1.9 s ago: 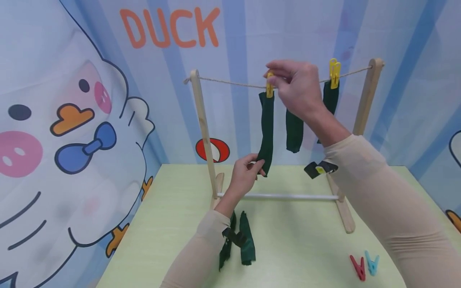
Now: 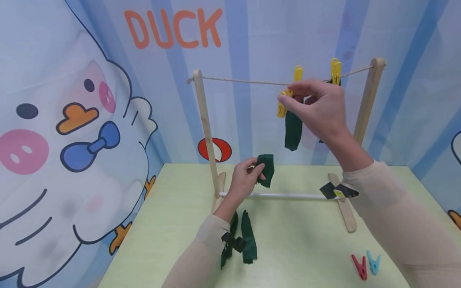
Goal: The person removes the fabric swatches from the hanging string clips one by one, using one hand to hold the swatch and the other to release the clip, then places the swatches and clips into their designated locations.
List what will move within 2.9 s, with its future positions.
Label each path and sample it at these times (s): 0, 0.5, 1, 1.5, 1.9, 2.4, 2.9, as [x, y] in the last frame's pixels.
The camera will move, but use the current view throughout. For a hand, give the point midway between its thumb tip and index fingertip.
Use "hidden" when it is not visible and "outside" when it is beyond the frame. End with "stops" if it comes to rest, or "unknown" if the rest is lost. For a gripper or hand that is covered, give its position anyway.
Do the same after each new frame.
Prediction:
dark green fabric strip: [266, 170] [266, 172] [265, 177] [264, 185] [260, 192] [264, 204] [268, 220]
yellow clothespin: [283, 105] [295, 121] [310, 134] [333, 162] [352, 180] [362, 200] [374, 213]
left hand: [262, 164] [262, 166] [261, 170] [260, 176] [257, 183] [261, 198] [264, 218]
right hand: [280, 96] [289, 115] [302, 127] [323, 153] [341, 170] [350, 186] [360, 199]

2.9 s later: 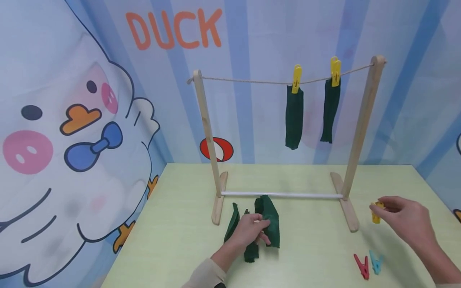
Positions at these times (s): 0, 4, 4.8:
dark green fabric strip: [269, 220] [265, 240] [265, 240]
yellow clothespin: [377, 213] [402, 270] [402, 270]
left hand: [265, 217] [252, 214] [258, 173]
right hand: [363, 199] [379, 220] [344, 165]

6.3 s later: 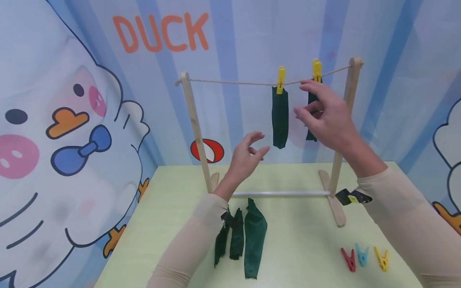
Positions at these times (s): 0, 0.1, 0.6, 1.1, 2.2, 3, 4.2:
left hand: [263, 140] [264, 139] [270, 136] [273, 132] [274, 130] [276, 137] [276, 136]
right hand: [292, 100] [292, 97] [286, 86] [284, 78] [277, 73] [272, 77] [272, 77]

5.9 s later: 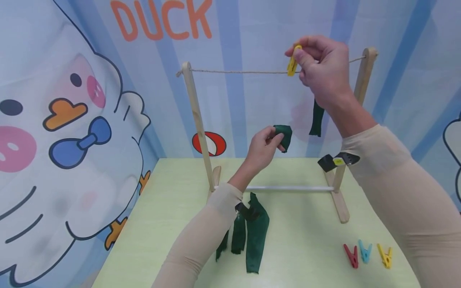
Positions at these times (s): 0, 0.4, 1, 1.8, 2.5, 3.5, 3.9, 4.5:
dark green fabric strip: [284, 136] [281, 137] [280, 138] [281, 145] [279, 155] [277, 169] [278, 177] [279, 191]
yellow clothespin: [294, 62] [299, 61] [304, 70] [314, 95] [329, 128] [350, 165] [358, 179] [374, 191]
left hand: [279, 136] [276, 138] [275, 139] [276, 145] [275, 154] [273, 167] [274, 173] [274, 186]
right hand: [287, 57] [294, 55] [298, 63] [305, 87] [319, 120] [339, 156] [348, 168] [361, 176]

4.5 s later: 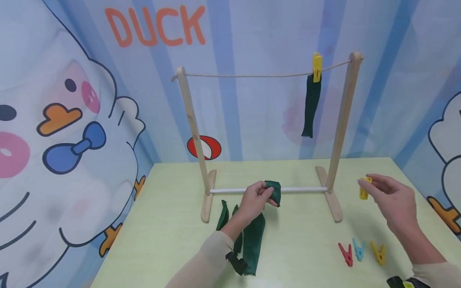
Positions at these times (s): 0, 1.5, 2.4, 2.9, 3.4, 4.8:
dark green fabric strip: [274, 192] [277, 222] [274, 235] stops
yellow clothespin: [364, 189] [376, 212] [390, 230] [393, 249] [396, 256] hidden
left hand: [269, 187] [272, 217] [268, 229] [267, 228] [266, 227] [263, 218]
right hand: [352, 175] [363, 196] [375, 213] [379, 235] [381, 242] unknown

